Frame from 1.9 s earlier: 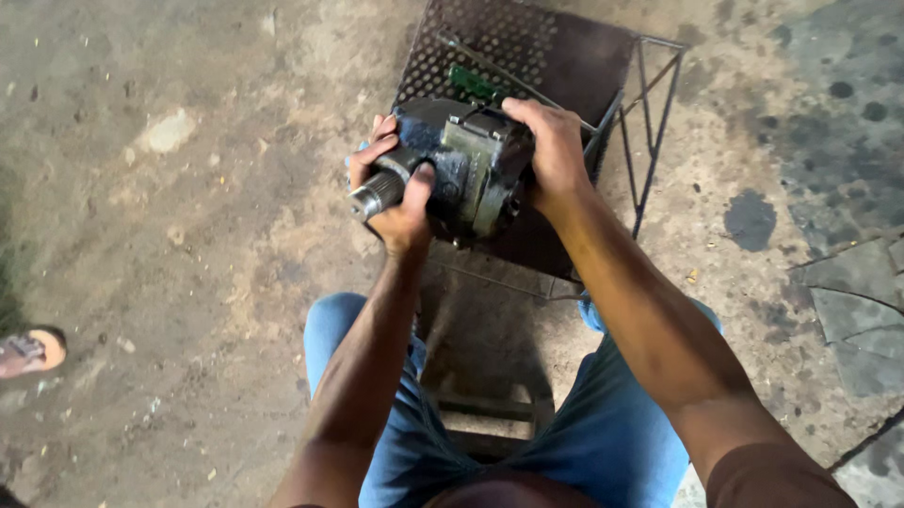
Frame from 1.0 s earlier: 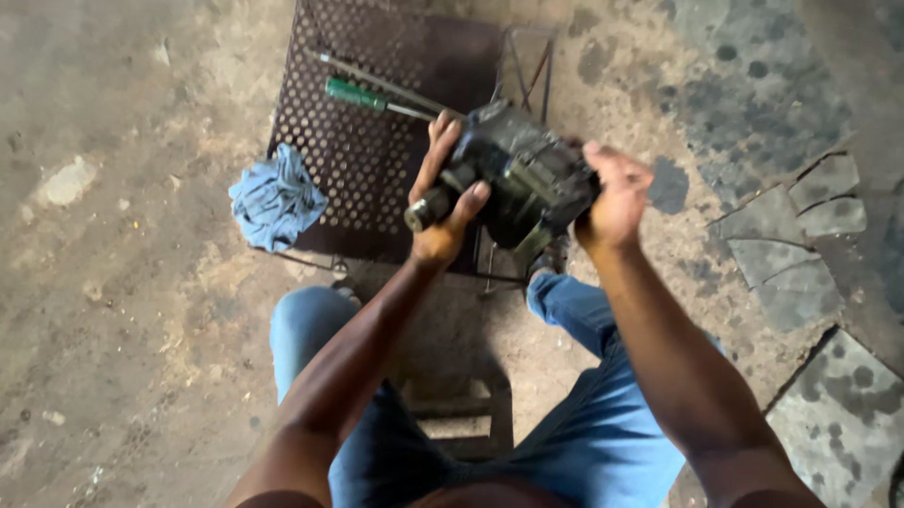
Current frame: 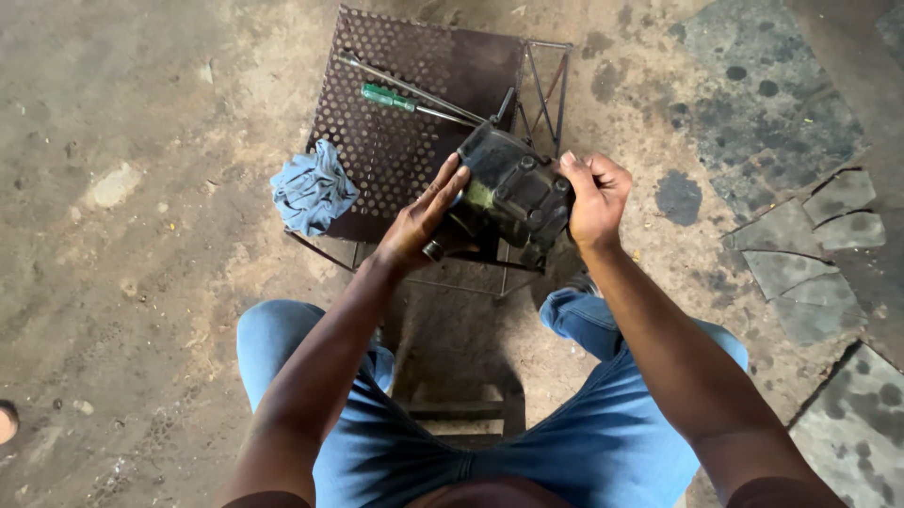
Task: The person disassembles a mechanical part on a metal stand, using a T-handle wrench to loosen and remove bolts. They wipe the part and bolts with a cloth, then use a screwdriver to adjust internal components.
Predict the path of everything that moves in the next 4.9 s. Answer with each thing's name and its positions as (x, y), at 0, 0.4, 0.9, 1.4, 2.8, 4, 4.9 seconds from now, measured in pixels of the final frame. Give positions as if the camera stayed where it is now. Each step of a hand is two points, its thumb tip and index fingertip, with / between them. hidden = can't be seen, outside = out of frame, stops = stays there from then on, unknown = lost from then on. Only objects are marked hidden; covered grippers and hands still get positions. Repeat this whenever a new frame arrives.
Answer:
dark metal gearbox housing: (511, 195) (514, 198) (493, 216) (493, 216) (493, 216) (498, 215) (483, 211)
green-handled screwdriver: (410, 106) (410, 106) (410, 106) (380, 113) (370, 120) stops
left hand: (469, 247)/(464, 171) (447, 218)/(469, 168) (381, 140)/(390, 121) (428, 151)/(436, 130) (456, 114)/(471, 130) (470, 148)/(477, 149) (462, 155)/(475, 165)
right hand: (569, 158)/(564, 179) (572, 162)/(572, 190) (602, 146)/(594, 162) (593, 150)/(604, 151) (569, 175)/(582, 173) (574, 157)/(560, 172) (547, 197)/(534, 208)

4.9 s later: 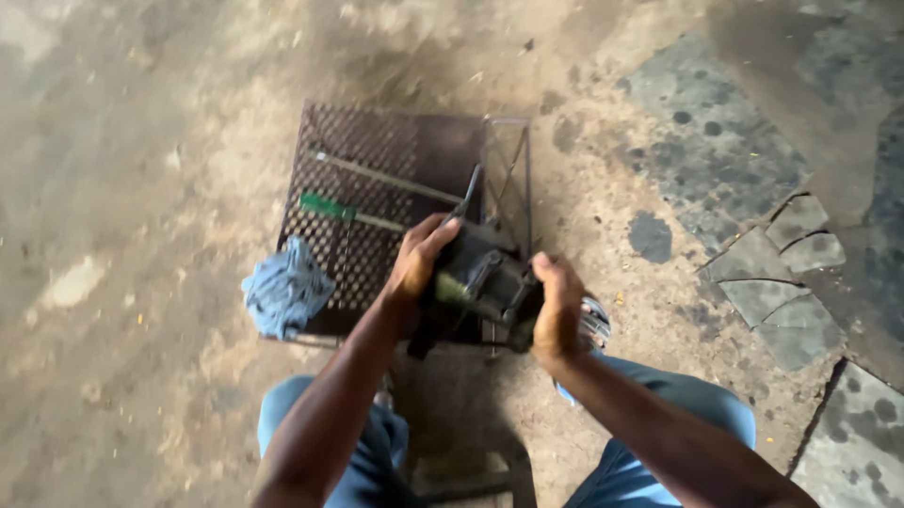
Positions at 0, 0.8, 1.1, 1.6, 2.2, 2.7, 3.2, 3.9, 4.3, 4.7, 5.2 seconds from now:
dark metal gearbox housing: (483, 282) (477, 262) (498, 225) (529, 225) (515, 255) (518, 264) (516, 264) (483, 242) stops
left hand: (455, 224)/(467, 229) (392, 210)/(446, 197) (414, 216)/(439, 196) (427, 232)/(456, 187) (509, 287)/(463, 246) (524, 300)/(465, 262) (472, 295)/(435, 244) (473, 243)/(474, 229) (479, 246)/(473, 237) (457, 242)/(456, 226) (513, 269)/(516, 243)
right hand: (547, 260)/(534, 271) (520, 291)/(523, 254) (611, 191)/(585, 170) (574, 174)/(575, 156) (523, 164)/(524, 183) (512, 168)/(516, 190) (521, 162)/(511, 186) (534, 226)/(533, 212) (504, 226)/(515, 211) (508, 226)/(525, 215) (545, 255)/(546, 240)

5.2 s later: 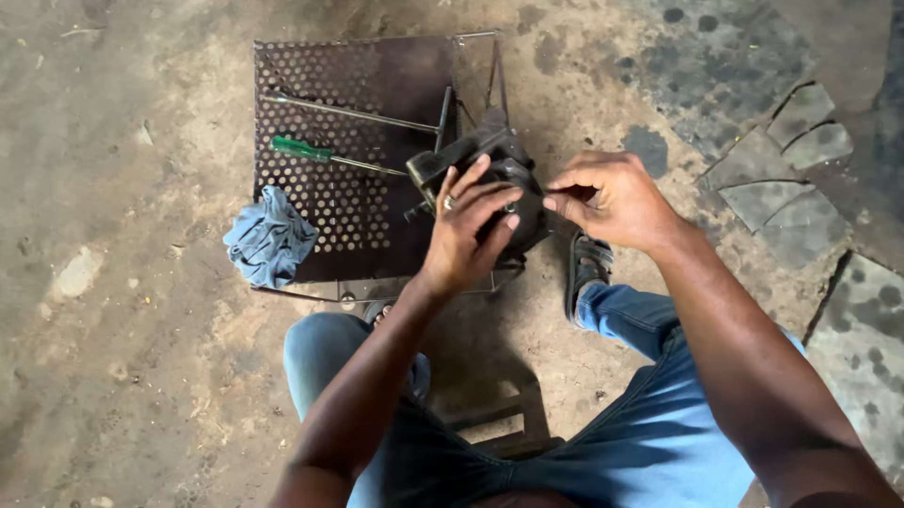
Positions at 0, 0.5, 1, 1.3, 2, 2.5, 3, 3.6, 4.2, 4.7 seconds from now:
left hand: (518, 223)/(518, 194) (505, 224)/(504, 191) (499, 239)/(499, 194) (506, 235)/(494, 199) (288, 126)/(274, 116) (372, 130)/(367, 123) (409, 139)/(403, 129) (411, 141)/(407, 132) (412, 140)/(408, 132) (326, 117)/(324, 112)
right hand: (551, 202)/(550, 186) (542, 240)/(546, 215) (543, 232)/(544, 202) (530, 187)/(527, 165) (539, 131)/(545, 117) (542, 139)/(543, 126) (511, 238)/(494, 214) (521, 243)/(492, 175) (520, 268)/(484, 206) (520, 245)/(494, 183)

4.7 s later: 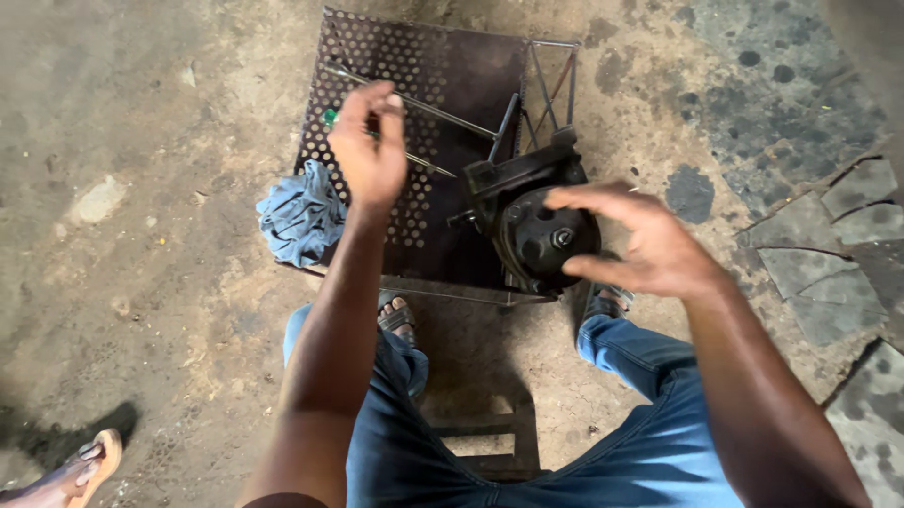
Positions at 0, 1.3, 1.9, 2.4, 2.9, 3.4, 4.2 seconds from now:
steel T-handle wrench: (424, 107) outside (575, 122) (658, 94) (601, 119) (613, 110) (668, 144)
left hand: (390, 98)/(388, 93) (490, 59)/(498, 29) (556, 140)/(578, 132) (587, 175)/(579, 155) (565, 195)/(552, 139) (560, 191)/(556, 166) (615, 188)/(608, 161)
right hand: (565, 270)/(554, 202) (684, 131)/(715, 70) (580, 87)/(619, 15) (603, 82)/(622, 23) (534, 182)/(550, 143) (559, 179)/(579, 127) (732, 135)/(829, 58)

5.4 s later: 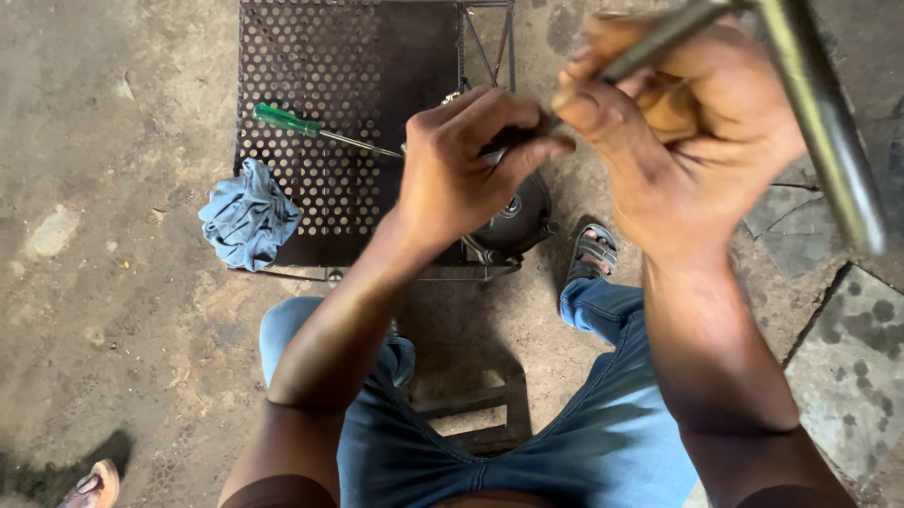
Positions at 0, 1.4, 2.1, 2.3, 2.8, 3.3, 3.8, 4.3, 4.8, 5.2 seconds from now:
steel T-handle wrench: (624, 65) (569, 211) (579, 91) (414, 43) (377, 83) (378, 87) (368, 83) stops
left hand: (565, 147)/(536, 127) (541, 253)/(534, 242) (475, 167)/(476, 165) (392, 86)/(384, 81) (370, 102)/(360, 104) (371, 103)/(365, 93) (475, 169)/(475, 158) (467, 178)/(470, 167) (477, 186)/(465, 179) (461, 189)/(457, 184)
right hand: (571, 93)/(612, 51) (539, 228)/(539, 184) (583, 138)/(578, 84) (524, 141)/(515, 111) (560, 125)/(561, 98) (517, 166)/(518, 145) (515, 149)/(514, 131) (509, 165)/(523, 137) (515, 175)/(517, 141) (513, 169)/(516, 151)

